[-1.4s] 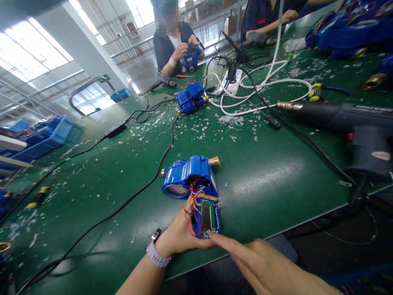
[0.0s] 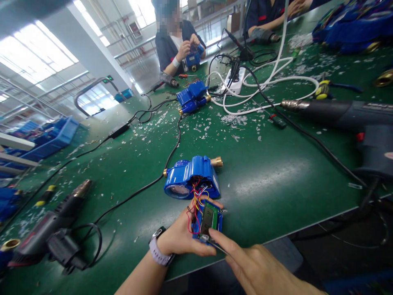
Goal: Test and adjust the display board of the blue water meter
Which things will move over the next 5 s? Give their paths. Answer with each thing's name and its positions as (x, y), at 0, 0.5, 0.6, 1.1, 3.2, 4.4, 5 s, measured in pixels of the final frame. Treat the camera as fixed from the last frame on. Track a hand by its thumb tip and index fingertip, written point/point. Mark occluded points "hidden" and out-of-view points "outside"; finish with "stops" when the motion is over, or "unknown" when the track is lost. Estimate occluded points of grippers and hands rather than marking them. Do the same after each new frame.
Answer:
green LCD display board in blue casing: (208, 221) (209, 222) (209, 224) (210, 222) (191, 228) (187, 247) (182, 243)
screwdriver with dark green handle: hidden hidden hidden hidden hidden (219, 260) (221, 242)
left hand: (217, 258)/(217, 206) (217, 259)/(217, 205) (214, 267)/(216, 202) (217, 260)/(218, 206) (194, 248)/(176, 208) (202, 262)/(175, 232) (195, 251)/(172, 225)
right hand: (239, 260)/(210, 233) (248, 267)/(207, 240) (255, 269)/(207, 243) (246, 267)/(208, 237) unknown

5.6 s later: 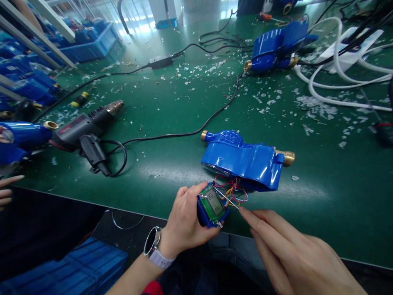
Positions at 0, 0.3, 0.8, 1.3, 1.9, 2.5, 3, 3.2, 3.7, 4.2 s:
screwdriver with dark green handle: (244, 213) (244, 213) (243, 210) (244, 209) (244, 208) (236, 210) (258, 225) (256, 218) (248, 215) (250, 215)
left hand: (216, 217)/(207, 184) (216, 217)/(210, 185) (217, 215)/(210, 184) (217, 214)/(210, 184) (213, 221)/(205, 184) (212, 218)/(200, 183) stops
right hand: (264, 237)/(233, 208) (270, 243)/(236, 209) (262, 226)/(232, 202) (251, 214)/(230, 202) (252, 215)/(233, 204) (243, 217)/(224, 204) (263, 233)/(247, 221) (267, 231)/(246, 218) (259, 227)/(237, 216) (262, 227)/(239, 212)

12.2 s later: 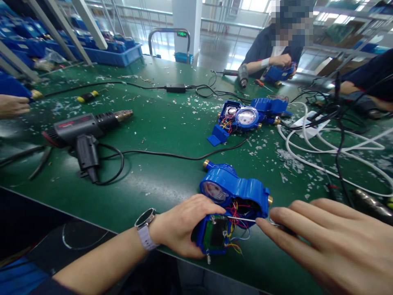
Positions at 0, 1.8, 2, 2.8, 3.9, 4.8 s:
green LCD display board in blue casing: (215, 234) (216, 236) (216, 235) (214, 225) (213, 226) (222, 241)
screwdriver with dark green handle: (273, 225) hidden (270, 220) (262, 223) hidden (298, 249)
left hand: (212, 255)/(228, 216) (214, 256)/(230, 218) (214, 256)/(229, 217) (212, 257)/(221, 200) (213, 274)/(217, 201) (227, 280)/(228, 217)

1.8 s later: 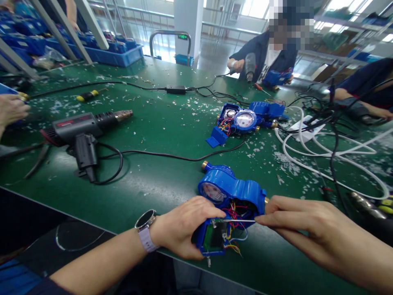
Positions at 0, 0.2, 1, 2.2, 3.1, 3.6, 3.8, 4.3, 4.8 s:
green LCD display board in blue casing: (214, 236) (214, 235) (212, 225) (211, 226) (220, 241) (227, 244) (226, 240) (243, 240) (259, 231)
blue water meter body: (233, 193) (233, 193) (233, 193) (233, 193) (233, 193) (233, 193) (233, 193) (233, 193) (243, 191)
screwdriver with dark green handle: hidden (266, 220) (259, 224) hidden (293, 250) stops
left hand: (211, 256)/(228, 218) (211, 256)/(227, 217) (210, 257)/(219, 201) (211, 273)/(215, 201) (224, 279)/(226, 217) (230, 281)/(234, 221) (232, 281)/(227, 212) (225, 263)/(244, 229) (232, 193)/(241, 173)

